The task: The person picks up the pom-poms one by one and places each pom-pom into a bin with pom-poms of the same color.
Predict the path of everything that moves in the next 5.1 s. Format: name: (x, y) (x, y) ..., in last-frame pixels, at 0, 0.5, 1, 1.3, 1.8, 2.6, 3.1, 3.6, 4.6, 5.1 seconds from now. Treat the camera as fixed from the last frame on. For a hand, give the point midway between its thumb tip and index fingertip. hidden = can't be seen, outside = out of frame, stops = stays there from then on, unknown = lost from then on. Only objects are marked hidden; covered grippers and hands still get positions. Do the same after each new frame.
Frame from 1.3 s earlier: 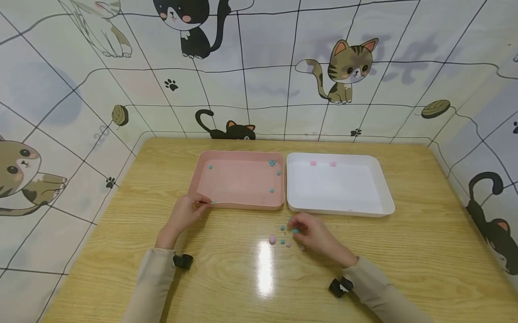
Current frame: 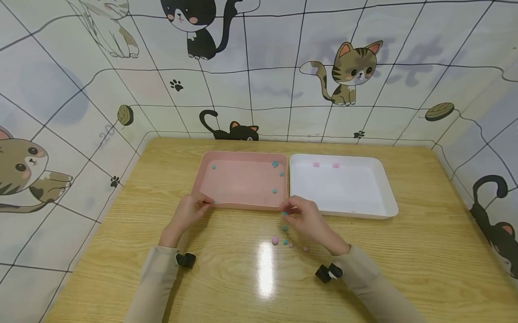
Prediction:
medium teal pom-pom: (286, 213) (275, 202) (272, 195) (269, 192) (264, 188) (259, 185) hidden hidden (221, 196) (221, 196)
right hand: (285, 214) (276, 202) (273, 195) (271, 192) (266, 187) (261, 184) (255, 180) (250, 181) (257, 184) (271, 207)

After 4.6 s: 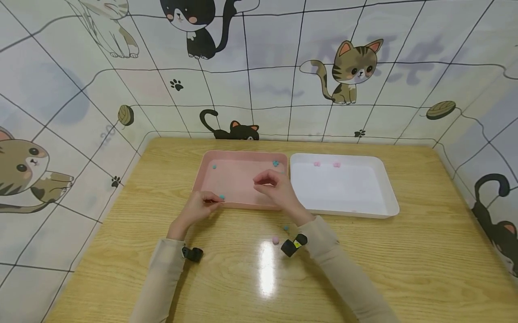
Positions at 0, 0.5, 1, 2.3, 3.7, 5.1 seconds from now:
right hand: (257, 184) (271, 206) (284, 228) (286, 241) (273, 188) (251, 155)

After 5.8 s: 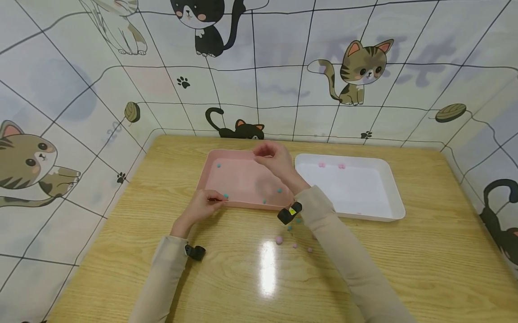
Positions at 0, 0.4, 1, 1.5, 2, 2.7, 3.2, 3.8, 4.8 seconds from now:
right hand: (257, 155) (267, 167) (283, 190) (288, 218) (289, 227) (289, 230) (287, 223) (281, 202) (256, 168)

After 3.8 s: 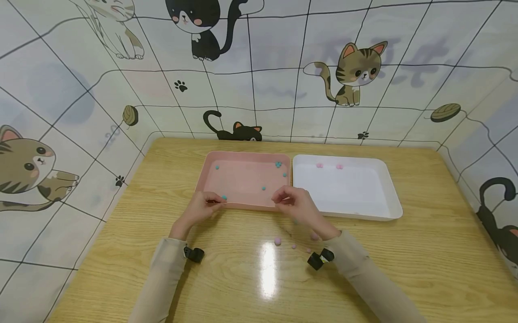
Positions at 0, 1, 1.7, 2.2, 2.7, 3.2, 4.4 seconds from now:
right hand: (278, 203) (254, 170) (245, 160) (252, 161) (264, 171) (280, 187) (294, 221)

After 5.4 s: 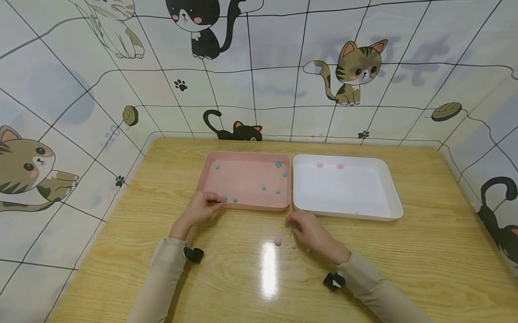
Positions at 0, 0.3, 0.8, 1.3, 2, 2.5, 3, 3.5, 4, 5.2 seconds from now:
small teal pom-pom: (295, 224) (292, 227) (288, 228) hidden hidden hidden (247, 193) stops
left hand: (228, 205) (228, 205) (228, 205) (227, 205) (227, 205) (228, 205) (227, 205) (228, 205) (227, 205) (245, 208)
right hand: (293, 227) (292, 229) (288, 228) (279, 208) (259, 185) (252, 172) (253, 168) (262, 167) (283, 173) (334, 194)

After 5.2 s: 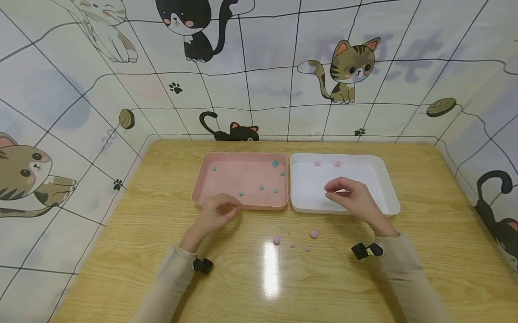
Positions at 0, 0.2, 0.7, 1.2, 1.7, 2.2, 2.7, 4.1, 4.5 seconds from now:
large pink pom-pom: (277, 240) (277, 240) (277, 240) (277, 240) (277, 240) (277, 240) (278, 239) (286, 232) (297, 225)
left hand: (242, 208) (249, 212) (270, 225) (282, 237) (284, 239) (284, 239) (284, 240) (291, 235) (302, 226)
right hand: (330, 193) (337, 195) (354, 201) (359, 208) (358, 212) stops

